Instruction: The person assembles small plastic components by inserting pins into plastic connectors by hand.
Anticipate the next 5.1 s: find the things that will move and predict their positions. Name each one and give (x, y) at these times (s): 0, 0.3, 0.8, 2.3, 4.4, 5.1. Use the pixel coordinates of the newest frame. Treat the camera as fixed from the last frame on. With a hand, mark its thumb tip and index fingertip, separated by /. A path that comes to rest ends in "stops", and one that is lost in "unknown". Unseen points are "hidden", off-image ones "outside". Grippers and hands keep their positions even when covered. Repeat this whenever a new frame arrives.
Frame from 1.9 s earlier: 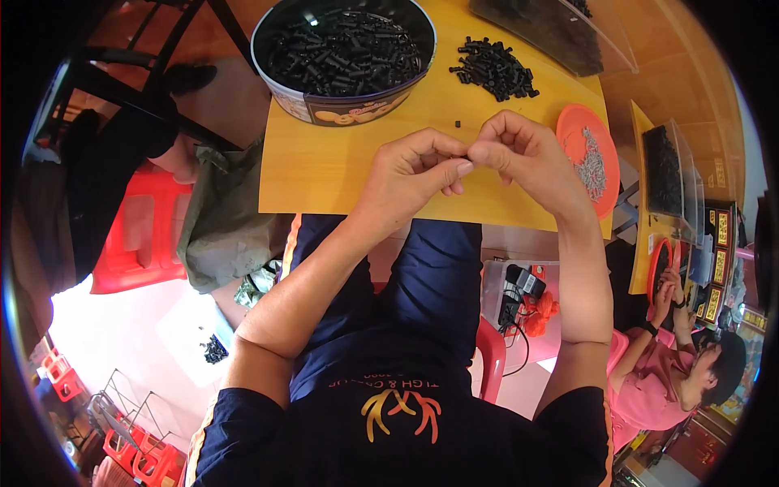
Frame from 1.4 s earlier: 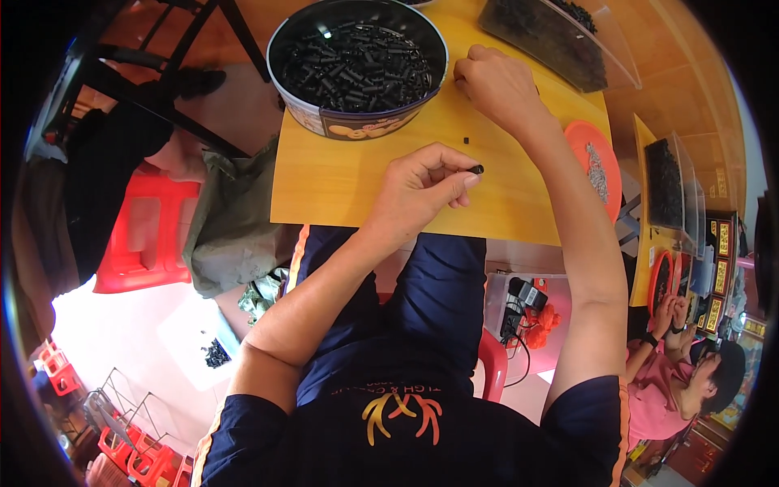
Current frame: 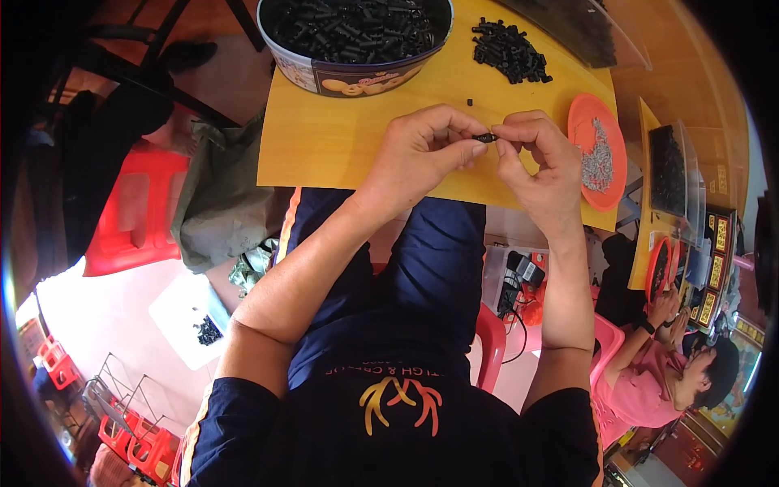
left hand: (480, 146)/(481, 134) (478, 151)/(482, 141) (480, 154)/(487, 136) (457, 138)/(467, 121) (479, 161)/(483, 150) (482, 157)/(482, 146)
right hand: (501, 144)/(502, 130) (500, 150)/(499, 140) (502, 149)/(484, 156) (512, 95)/(514, 88) (533, 155)/(532, 144) (575, 127)/(578, 124)

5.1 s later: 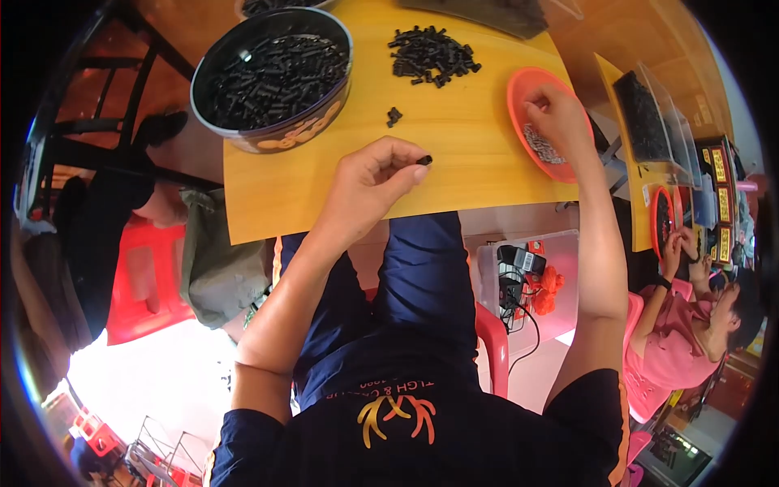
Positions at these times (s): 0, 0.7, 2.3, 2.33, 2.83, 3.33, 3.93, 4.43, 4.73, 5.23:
black plastic connector: (424, 161) (420, 157) (421, 150) (422, 150) (425, 154) (420, 161) (427, 159) (441, 169) (436, 163) (434, 191)
small black plastic cap: hidden hidden (431, 149) (432, 148) (436, 151) (427, 159) (439, 156) (449, 167) (450, 158) (452, 195)
left hand: (422, 168)/(421, 158) (420, 167)/(421, 153) (420, 160)/(418, 147) (420, 160)/(418, 148) (423, 164)/(423, 152) (419, 168)/(422, 159) (420, 168)/(424, 156) (425, 179)/(428, 165) (419, 175)/(422, 160) (414, 202)/(422, 183)
right hand: (525, 106)/(528, 101) (434, 164)/(432, 153) (438, 148)/(431, 133) (439, 148)/(433, 133) (445, 157)/(439, 143) (434, 164)/(432, 154) (440, 165)/(448, 143) (443, 158)/(454, 169) (458, 149)/(450, 165) (455, 185)/(415, 183)

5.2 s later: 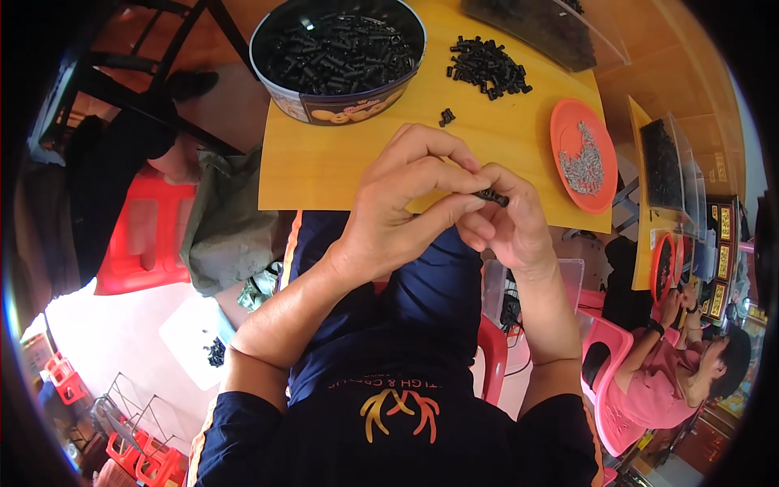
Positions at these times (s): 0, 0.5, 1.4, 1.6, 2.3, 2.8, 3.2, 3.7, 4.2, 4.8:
small black plastic cap: (502, 201) (485, 191) hidden hidden hidden hidden hidden hidden hidden hidden
black plastic connector: hidden hidden hidden hidden hidden hidden (476, 95) (471, 136) (497, 148) (461, 146)
left hand: (464, 201)/(480, 184) (463, 199)/(474, 183) (344, 44)/(347, 12) (358, 68)/(363, 33) (444, 166)/(445, 157) (442, 162)/(447, 152) (443, 156)/(446, 143) (464, 143)/(463, 126) (492, 156)/(491, 142) (461, 156)/(464, 138)
right hand: (506, 192)/(466, 183) (498, 181)/(462, 179) (493, 118)/(485, 111) (487, 101)/(484, 83) (477, 94)/(478, 88) (447, 83)/(445, 74) (487, 101)/(479, 91) (486, 143)/(477, 131) (503, 163)/(504, 152) (589, 152)/(589, 148)

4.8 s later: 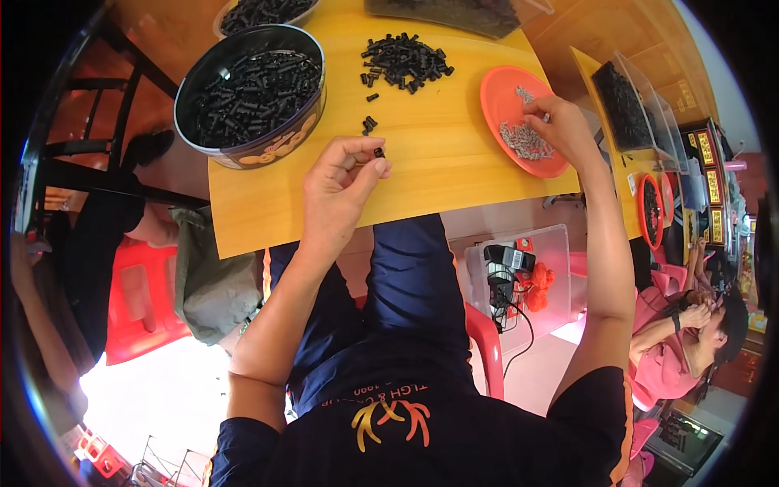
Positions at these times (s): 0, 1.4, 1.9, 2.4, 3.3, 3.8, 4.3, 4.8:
black plastic connector: (379, 152) (404, 159) (370, 154) (367, 155) (378, 165) (387, 171) (402, 162) (403, 200)
small black plastic cap: (372, 97) (372, 97) (372, 97) (381, 103) (387, 160) (392, 168) (415, 158) (410, 198)
left hand: (381, 162)/(380, 143) (404, 170)/(397, 159) (368, 164)/(366, 154) (367, 165)/(365, 153) (379, 173)/(373, 161) (386, 178)/(382, 168) (398, 175)/(394, 157) (397, 211)/(399, 190)
right hand: (531, 115)/(531, 110) (417, 152)/(410, 150) (394, 151)/(383, 130) (388, 108)/(382, 97) (396, 161)/(388, 144) (399, 165)/(399, 159) (434, 147)/(403, 160) (420, 185)/(390, 194)

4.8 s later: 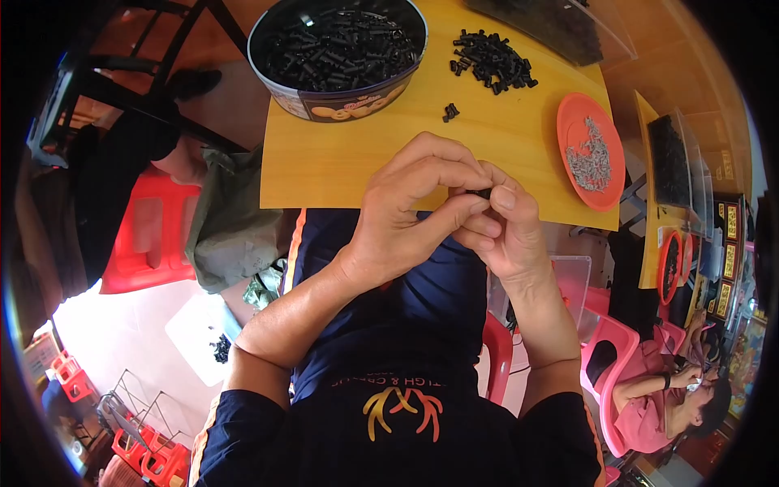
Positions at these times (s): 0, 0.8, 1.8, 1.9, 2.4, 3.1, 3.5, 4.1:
black plastic connector: hidden hidden (480, 117) (483, 116) (454, 89) stops
black plastic connector: hidden hidden hidden hidden (463, 75) (462, 124) (446, 139) (451, 141)
left hand: (470, 203)/(482, 183) (385, 97)/(395, 72) (457, 135)/(459, 115) (453, 135)/(455, 119) (445, 134)/(448, 119) (452, 137)/(453, 123) (447, 148)/(447, 137) (449, 149)/(447, 137)
right hand: (503, 184)/(464, 184) (502, 85)/(502, 77) (491, 117)/(484, 117) (489, 113)/(485, 112) (476, 79)/(474, 68) (467, 136)/(465, 127) (545, 137)/(547, 130) (577, 140)/(579, 134)

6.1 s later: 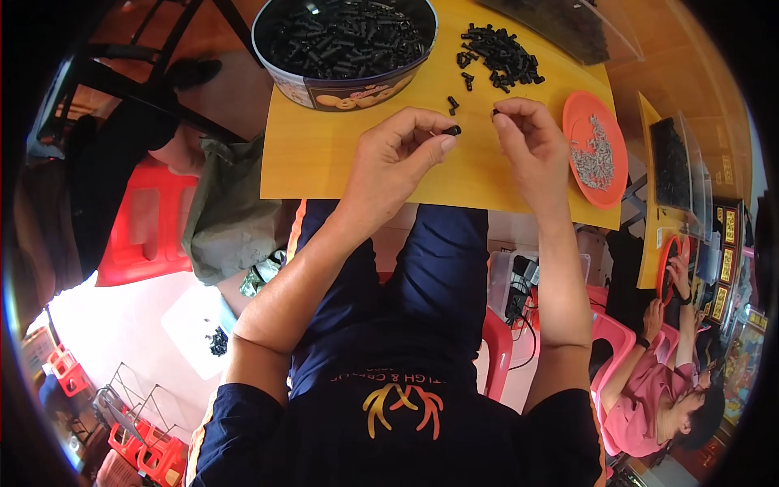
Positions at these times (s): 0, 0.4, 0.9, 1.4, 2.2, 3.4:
black plastic connector: (452, 130) (466, 143) (470, 150) (470, 137) (490, 171) hidden
small black plastic cap: (495, 112) (478, 144) (478, 149) (486, 136) (497, 171) hidden
left hand: (449, 143)/(451, 127) (460, 151)/(462, 136) (463, 156)/(465, 145) (465, 144)/(462, 134) (480, 177)/(493, 159) (452, 143)/(459, 123)
right hand: (497, 121)/(498, 110) (487, 144)/(485, 118) (487, 147)/(485, 118) (510, 131)/(494, 113) (513, 163)/(480, 162) (489, 80)/(494, 76)

